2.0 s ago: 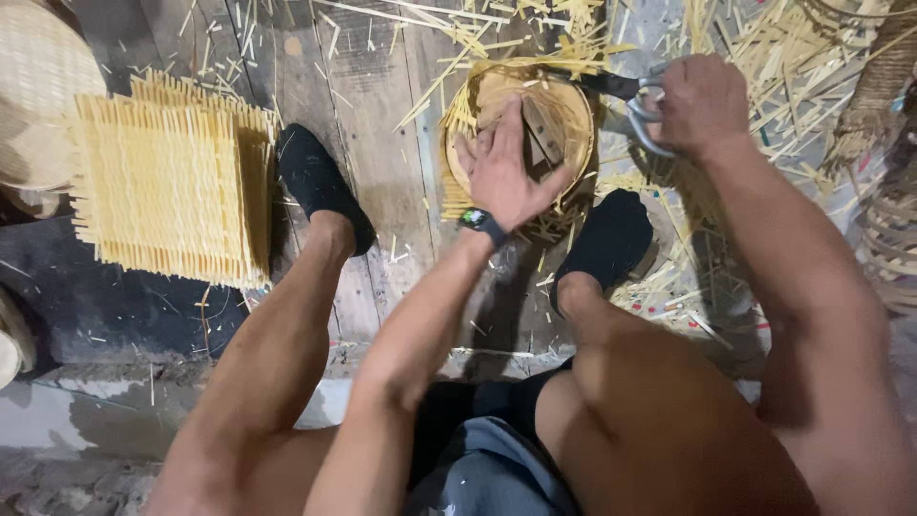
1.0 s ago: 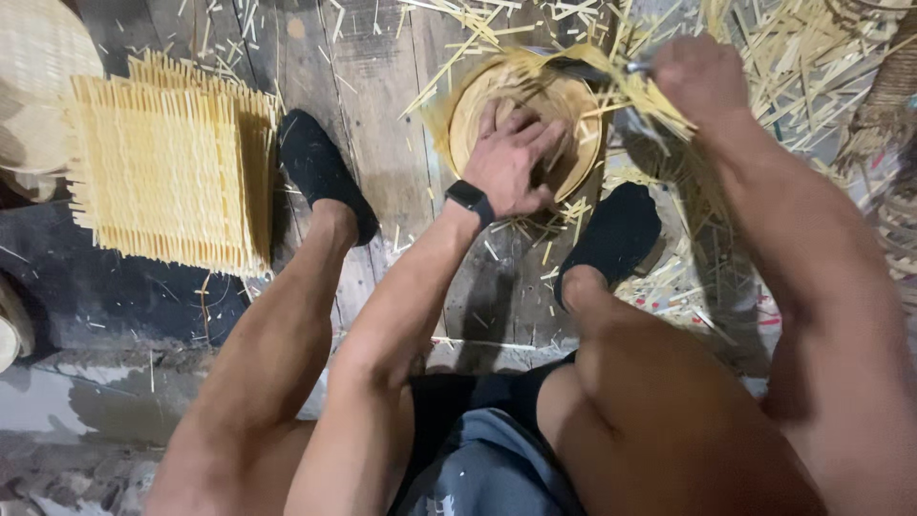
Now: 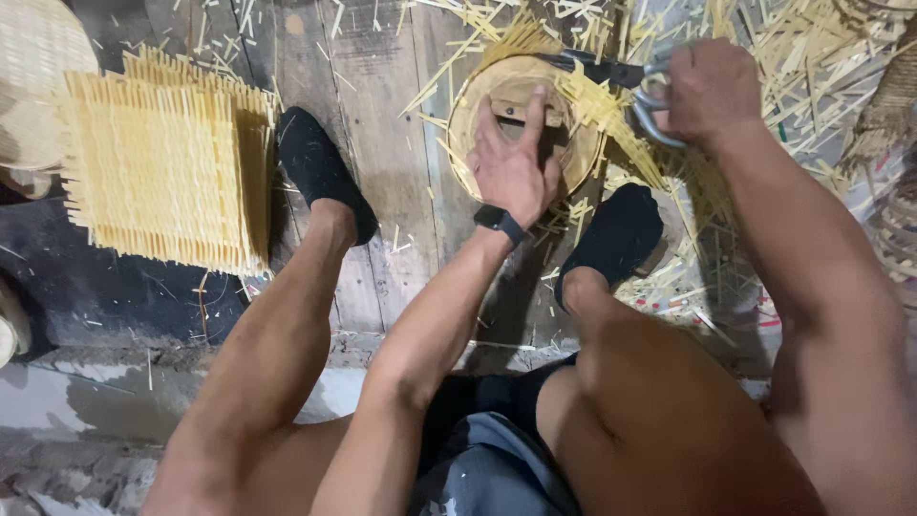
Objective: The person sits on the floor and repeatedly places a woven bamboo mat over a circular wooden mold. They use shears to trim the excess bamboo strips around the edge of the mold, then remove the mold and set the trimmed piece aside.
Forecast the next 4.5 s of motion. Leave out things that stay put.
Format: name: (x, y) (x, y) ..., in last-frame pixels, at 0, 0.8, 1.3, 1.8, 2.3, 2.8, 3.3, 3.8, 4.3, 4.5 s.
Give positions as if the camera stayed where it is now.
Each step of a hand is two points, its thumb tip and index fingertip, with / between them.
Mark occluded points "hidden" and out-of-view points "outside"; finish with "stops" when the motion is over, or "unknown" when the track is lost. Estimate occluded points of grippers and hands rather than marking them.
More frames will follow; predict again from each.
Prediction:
large metal shears: (630, 76) (638, 74) (748, 34) (760, 57) stops
round wooden mold with handle: (524, 126) (529, 131) (535, 125) (529, 140) (542, 146) (549, 149) (546, 118) (578, 137) (605, 152) (680, 146)
round woven bamboo tray: (524, 130) (529, 133) (535, 126) (530, 131) (544, 140) (550, 142) (549, 114) (567, 107) (505, 103) (485, 92)
left hand: (556, 164)/(538, 85) (528, 181)/(572, 122) (552, 138)/(550, 92) (503, 62)/(498, 51) (523, 68)/(516, 62) (480, 141)/(474, 140) (509, 182)/(514, 185) (505, 180)/(505, 141) (425, 90)/(437, 84) (413, 140)/(431, 132)
right hand: (654, 95)/(677, 70) (657, 95)/(680, 65) (723, 63)/(762, 50) (603, 121)/(616, 115) (600, 110)/(615, 103) (612, 159)/(613, 162) (593, 163)/(589, 165) (608, 146)/(593, 125) (672, 152)/(632, 149) (759, 163)/(698, 123)

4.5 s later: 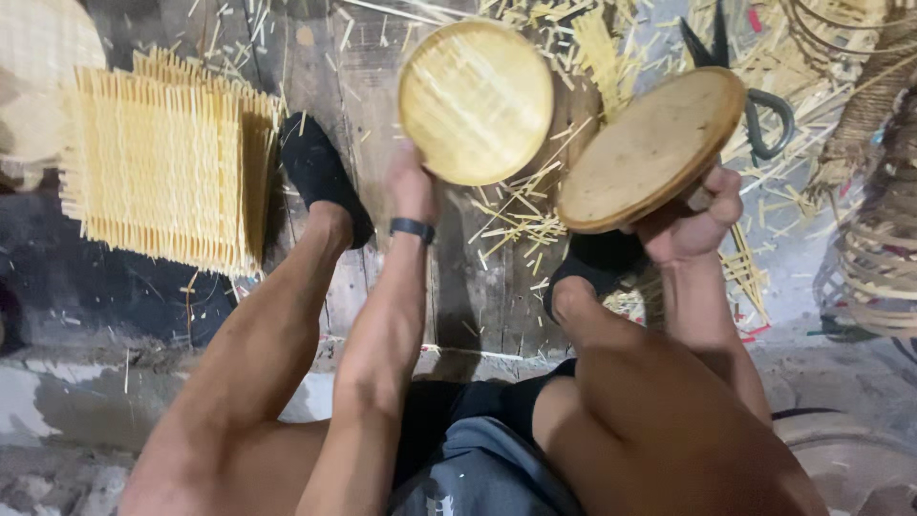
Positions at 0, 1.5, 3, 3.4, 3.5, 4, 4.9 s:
round wooden mold with handle: (652, 151) (616, 135) (509, 112) hidden hidden hidden hidden
woven bamboo mat: (160, 169) (160, 169) (310, 78) (506, 106) (507, 119) (494, 111) (497, 129)
left hand: (405, 141)/(422, 136) outside (351, 128)/(328, 93) (485, 179)/(460, 138) (430, 131)/(390, 109) (427, 134)/(394, 122) (477, 86)/(421, 17)
right hand: (719, 168)/(667, 133) (686, 157)/(643, 130) (653, 117)/(627, 113) (575, 138)/(580, 122) (575, 147)/(579, 133) (729, 55)/(747, 49) outside

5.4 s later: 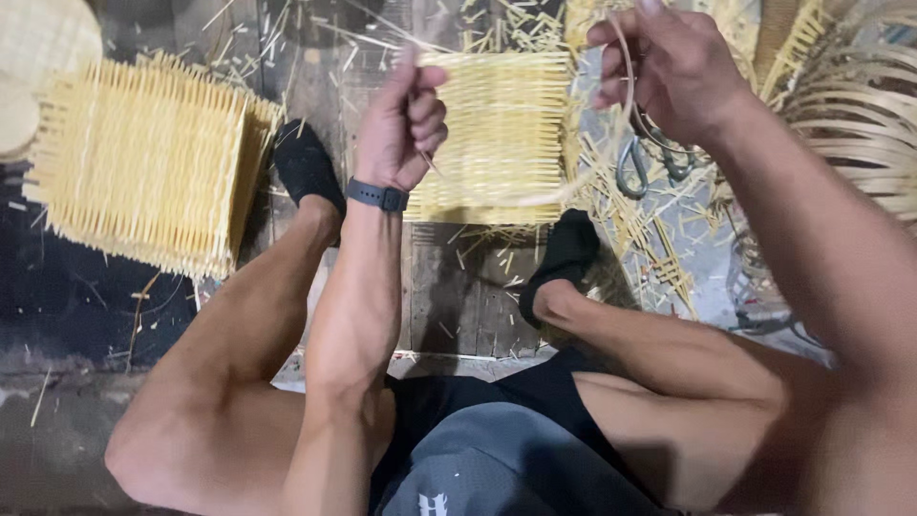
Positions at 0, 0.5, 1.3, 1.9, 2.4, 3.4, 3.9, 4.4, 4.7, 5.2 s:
thin bamboo hoop: (523, 97) (500, 95) (501, 77) (490, 130) (487, 146) (487, 154) (490, 147) (493, 139) (494, 136) (478, 147)
left hand: (398, 52)/(434, 79) (387, 70)/(411, 92) (523, 122)/(516, 111) (415, 120)/(412, 119) (421, 148)/(413, 132) (424, 157)/(415, 146) unknown
right hand: outside/(606, 38) (605, 23)/(582, 73) (576, 39)/(549, 50) (555, 118)/(559, 111) (550, 123)/(555, 120) (549, 139)/(557, 130) (461, 202)/(473, 147) (452, 211)/(457, 162) (448, 198)/(450, 154) (496, 69)/(510, 108)

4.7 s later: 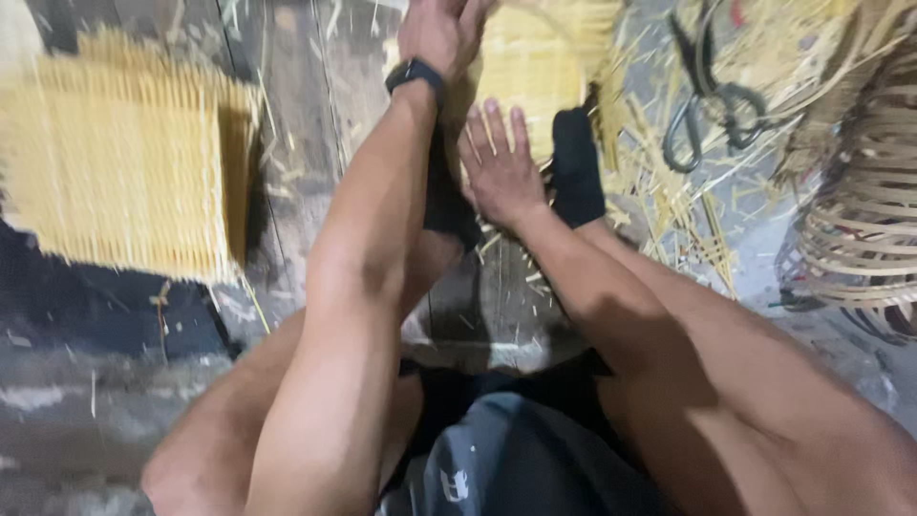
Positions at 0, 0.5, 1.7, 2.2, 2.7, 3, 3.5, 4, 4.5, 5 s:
large metal shears: (705, 90) (705, 90) (705, 90) (705, 90) (705, 90) (705, 90) (705, 90) (707, 86) (685, 172) (642, 114)
round wooden mold with handle: hidden hidden hidden (570, 75) (529, 121) (522, 107) (546, 118) (528, 122) (534, 115) (552, 120)
woven bamboo mat: (523, 83) (499, 98) (539, 116) (561, 79) (528, 121) (524, 110) (547, 120) (514, 125) (523, 119) (540, 123)
thin bamboo hoop: (523, 86) (502, 99) (540, 116) hidden hidden hidden hidden hidden hidden hidden
left hand: (485, 1)/(473, 2) outside/(477, 5) (482, 53)/(448, 13) (529, 173)/(544, 151) (412, 168)/(411, 150) (402, 145)/(403, 131) (427, 102)/(427, 86) (533, 174)/(531, 84) (575, 138)/(533, 71) (582, 159)/(562, 78)
right hand: (463, 178)/(464, 127) outside/(546, 43) outside (760, 149)/(769, 135) (541, 180)/(474, 108) (530, 143)/(484, 91) (518, 161)/(529, 69) (682, 139)/(732, 113) (657, 194)/(680, 181) (638, 137)/(664, 116)

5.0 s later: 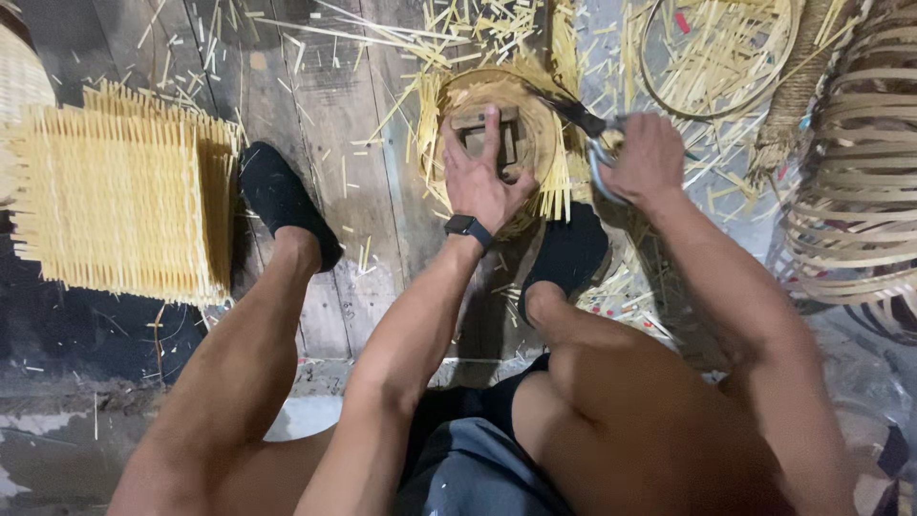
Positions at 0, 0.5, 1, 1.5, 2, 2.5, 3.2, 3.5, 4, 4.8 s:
large metal shears: (590, 125) (579, 108) (578, 107) (585, 108) (557, 100) (568, 95) (576, 110) (578, 110) (565, 111) (565, 106)
round wooden mold with handle: (494, 139) (494, 142) (488, 146) (487, 148) (490, 152) (486, 152) (485, 154) stops
woven bamboo mat: (494, 143) (493, 148) (487, 149) (487, 153) (489, 155) stops
left hand: (531, 172)/(495, 101) (520, 192)/(506, 113) (519, 175)/(475, 112) (526, 174)/(491, 124) (517, 198)/(513, 143) (524, 163)/(455, 116) (526, 186)/(481, 119) (517, 203)/(501, 119) (521, 150)/(462, 125) (517, 196)/(505, 135)
right hand: (594, 147)/(619, 124) (591, 128)/(613, 124) (598, 128)/(617, 126) (600, 122)/(621, 118) (582, 109)/(606, 101) (609, 131)/(626, 88) (587, 122)/(616, 116) (601, 131)/(629, 121) (587, 131)/(610, 107) (584, 124)/(608, 105)

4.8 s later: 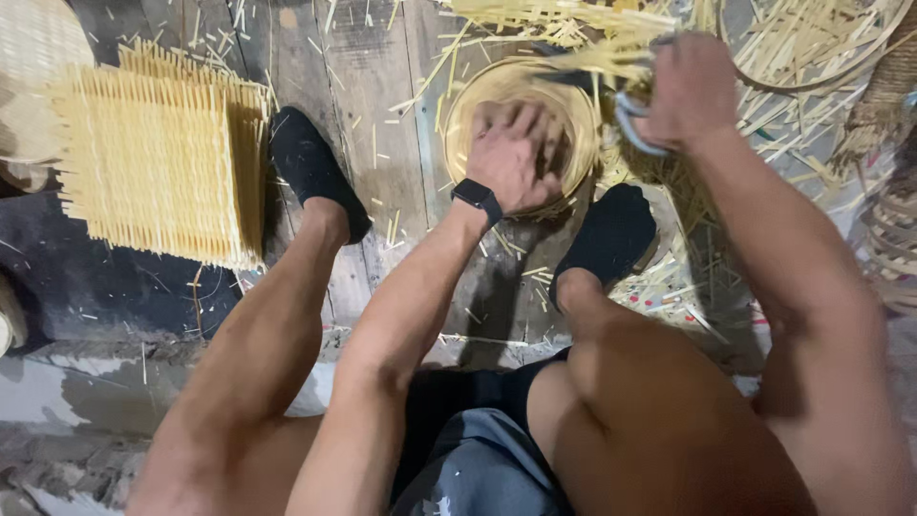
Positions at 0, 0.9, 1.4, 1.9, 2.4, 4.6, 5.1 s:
large metal shears: (616, 75) (716, 56) stops
round wooden mold with handle: (520, 136) (523, 143) (538, 149) (541, 151) (539, 129) (658, 136) (638, 131)
woven bamboo mat: (520, 136) (520, 139) (539, 145) (539, 147) (539, 129) hidden hidden
left hand: (552, 178)/(544, 109) (511, 91)/(509, 53) (544, 69)/(534, 57) (469, 142)/(465, 142) (500, 185)/(507, 180) unknown
right hand: (636, 96)/(667, 74) (686, 93)/(758, 59) (599, 122)/(605, 130) (602, 162)/(604, 163) (589, 179)/(585, 175) (691, 161)/(689, 131) (678, 157)/(680, 125)

